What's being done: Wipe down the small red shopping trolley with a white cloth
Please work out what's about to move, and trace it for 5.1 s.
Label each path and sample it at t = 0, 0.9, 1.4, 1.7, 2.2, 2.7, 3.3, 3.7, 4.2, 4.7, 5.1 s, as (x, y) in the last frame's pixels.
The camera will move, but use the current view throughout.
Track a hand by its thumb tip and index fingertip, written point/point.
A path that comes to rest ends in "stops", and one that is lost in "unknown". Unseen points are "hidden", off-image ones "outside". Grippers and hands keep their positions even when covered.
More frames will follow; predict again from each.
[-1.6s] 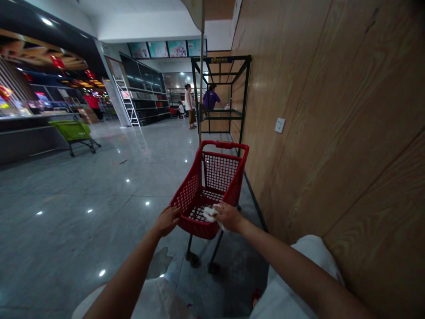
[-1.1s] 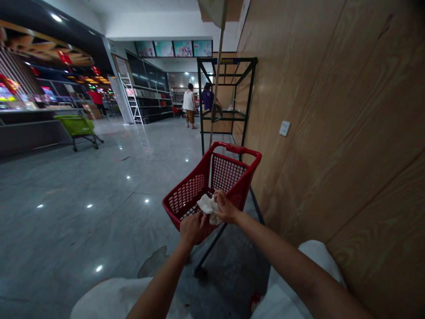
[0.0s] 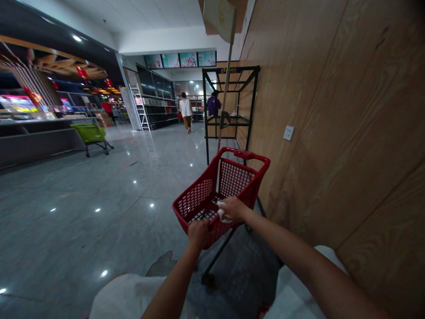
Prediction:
small red shopping trolley: (219, 197) (220, 198) (221, 202) (225, 201) (225, 202) (229, 200) stops
white cloth: (222, 214) (215, 219) (234, 202) (229, 204) (235, 201) (221, 205) (248, 196) (228, 204) (234, 202) (237, 201) (250, 197)
left hand: (215, 228)/(208, 227) (212, 227)/(210, 228) (200, 227)/(196, 230) (214, 221)/(211, 210) (208, 222)/(210, 211) (217, 225)/(214, 209) (218, 222)/(215, 207) (215, 224)/(215, 209) (217, 224)/(215, 208) (214, 223)/(214, 209) (219, 223)/(215, 207)
right hand: (223, 216)/(220, 208) (212, 222)/(208, 217) (234, 203)/(231, 197) (227, 206)/(226, 202) (236, 205)/(233, 198) (217, 210)/(214, 203) (244, 199)/(243, 193) (227, 208)/(225, 204) (230, 205)/(229, 200) (237, 204)/(234, 198) (246, 201)/(244, 194)

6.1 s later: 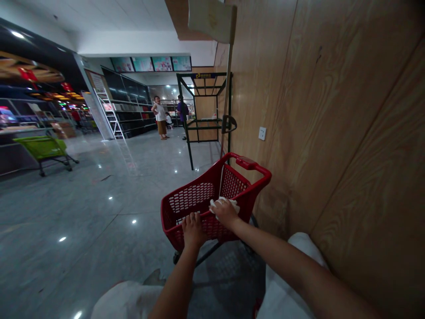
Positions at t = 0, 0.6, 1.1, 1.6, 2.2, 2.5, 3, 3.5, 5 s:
small red shopping trolley: (211, 204) (212, 205) (212, 202) (210, 205) (205, 203) (203, 201) (203, 201) (201, 201) (191, 204)
white cloth: (216, 206) (244, 188) (207, 210) (255, 180) (238, 188) (239, 187) (239, 180) (232, 181) (228, 178)
left hand: (201, 230)/(198, 215) (200, 227)/(199, 215) (198, 228)/(199, 217) (197, 228)/(198, 216) (217, 202)/(215, 190) (237, 191)/(233, 184) (250, 193)/(240, 191) (237, 197)/(231, 203) (217, 186)/(213, 186)
right hand: (212, 210)/(210, 208) (247, 194)/(240, 190) (203, 216)/(200, 213) (261, 184)/(251, 183) (246, 195)/(235, 192) (246, 193)/(236, 191) (247, 188)/(237, 187) (241, 184)/(228, 181) (234, 183)/(223, 181)

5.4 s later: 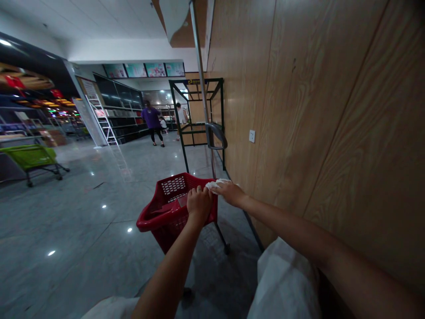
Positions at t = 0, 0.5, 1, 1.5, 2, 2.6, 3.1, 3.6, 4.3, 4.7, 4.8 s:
small red shopping trolley: (179, 209) (178, 207) (181, 204) (183, 204) (184, 204) (183, 214) (184, 217) (187, 215) stops
white cloth: (213, 186) (217, 183) (195, 196) (211, 189) (194, 195) (202, 209) (202, 213) (198, 214) (203, 215) (211, 214) (192, 223)
left hand: (210, 191)/(207, 192) (204, 193)/(203, 194) (178, 196)/(180, 195) (203, 199)/(208, 193) (193, 206)/(196, 199) (186, 215)/(179, 216) (188, 215)/(182, 219) (189, 215)/(182, 217) (182, 214)/(181, 220) stops
right hand: (219, 191)/(209, 188) (219, 187)/(213, 184) (203, 202)/(191, 198) (218, 198)/(207, 190) (200, 205)/(189, 195) (201, 209)/(194, 207) (200, 214)/(199, 210) (198, 213)/(195, 209) (202, 215)/(198, 209) (189, 216)/(187, 213) (187, 215)/(187, 215)

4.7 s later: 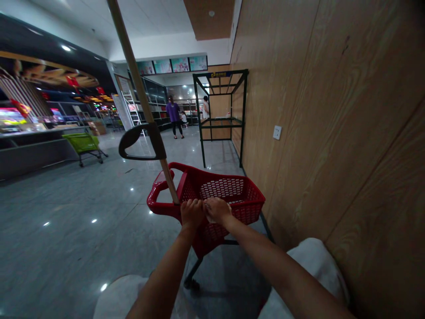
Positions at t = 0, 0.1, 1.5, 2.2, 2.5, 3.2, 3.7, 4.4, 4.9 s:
white cloth: (228, 207) (209, 214) (205, 219) (210, 213) (220, 212) (215, 214) (221, 214) (232, 214) (234, 214)
right hand: (206, 206)/(204, 203) (204, 205)/(204, 205) (204, 207)/(201, 199) (210, 209)/(207, 204) (220, 210)/(217, 204) (215, 211)/(212, 207) (219, 211)/(216, 206) (230, 211)/(227, 206) (233, 211)/(231, 207)

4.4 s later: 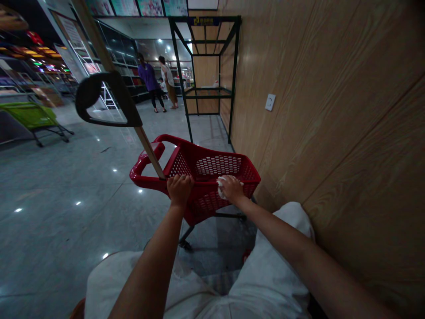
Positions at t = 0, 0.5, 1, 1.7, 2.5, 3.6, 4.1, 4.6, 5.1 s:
small red shopping trolley: (197, 177) (197, 177) (196, 177) (196, 177) (194, 177) (194, 164) (194, 161) stops
white cloth: (221, 188) (223, 188) (194, 192) (200, 188) (208, 187) (229, 176) (222, 172) (217, 172) (224, 171)
left hand: (189, 177)/(189, 185) (189, 177)/(188, 184) (189, 178)/(189, 184) (189, 177)/(188, 183) (185, 175)/(184, 181) (208, 169)/(203, 171) (206, 167)/(203, 168) (209, 167)/(205, 168) (210, 167)/(205, 167)
right hand: (219, 185)/(216, 181) (223, 186)/(220, 181) (192, 183)/(190, 181) (199, 184)/(197, 180) (206, 183)/(205, 180) (228, 171)/(225, 170) (222, 169)/(219, 168) (216, 168)/(212, 166) (225, 169)/(221, 166)

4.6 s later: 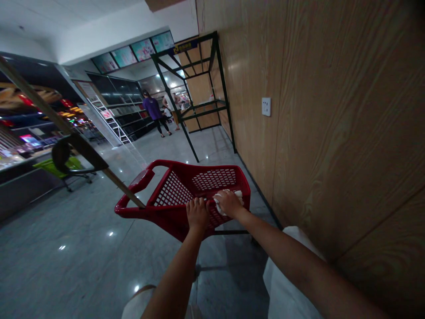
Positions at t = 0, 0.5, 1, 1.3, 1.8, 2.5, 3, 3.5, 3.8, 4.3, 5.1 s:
small red shopping trolley: (189, 198) (188, 198) (188, 197) (189, 198) (189, 197) (193, 198) (191, 195) (193, 197) (189, 205) (186, 208) (188, 209)
white cloth: (220, 206) (229, 203) (236, 199) (221, 203) (228, 203) (228, 205) (239, 209) (212, 228) (222, 224) (222, 237) (220, 238)
left hand: (208, 202)/(205, 203) (209, 202)/(205, 201) (210, 202)/(203, 202) (210, 201)/(203, 203) (210, 203)/(204, 202) (221, 204)/(219, 205) (205, 204)/(205, 206) (201, 225)/(205, 223) (210, 238)/(203, 233) (206, 252)/(201, 242) (214, 250)/(215, 247)
right hand: (217, 201)/(213, 199) (230, 199)/(224, 196) (233, 196)/(231, 194) (219, 200)/(215, 197) (226, 201)/(222, 197) (225, 204)/(223, 203) (238, 206)/(234, 204) (213, 238)/(204, 230) (226, 228)/(214, 221) (224, 238)/(218, 234) (219, 243)/(214, 237)

